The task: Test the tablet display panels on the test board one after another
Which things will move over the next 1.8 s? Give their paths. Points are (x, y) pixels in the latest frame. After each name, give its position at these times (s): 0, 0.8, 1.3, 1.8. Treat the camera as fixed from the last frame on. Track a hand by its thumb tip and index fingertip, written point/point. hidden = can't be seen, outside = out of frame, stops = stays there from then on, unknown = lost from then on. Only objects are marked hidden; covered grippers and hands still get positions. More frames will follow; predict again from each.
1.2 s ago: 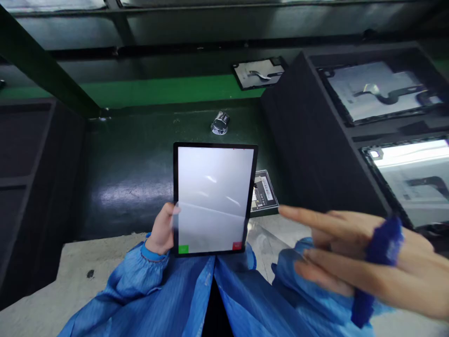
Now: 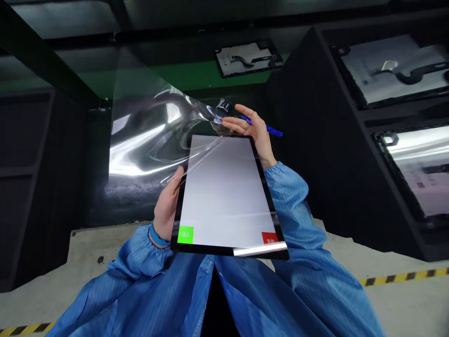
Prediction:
left hand: (186, 166)/(185, 154) (180, 180)/(164, 163) unknown
right hand: (254, 107)/(235, 107) (248, 113)/(232, 112) (247, 113)/(232, 115) (252, 110)/(237, 112)

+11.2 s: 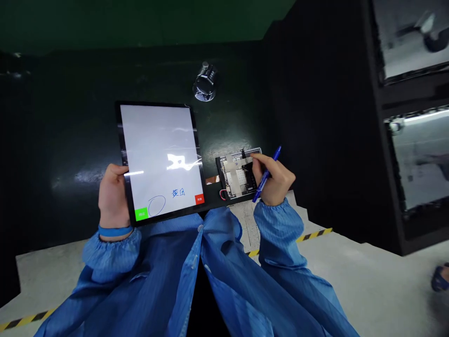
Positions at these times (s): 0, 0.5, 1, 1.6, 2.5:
tablet display panel: hidden hidden (154, 144) (163, 212) (158, 196)
blue marker pen: (267, 175) (261, 172) (241, 200) (237, 156) (228, 182)
right hand: (256, 159)/(249, 155) (250, 157)/(243, 154) (198, 188)/(201, 171) (217, 152)/(222, 111) (195, 181)/(211, 175)

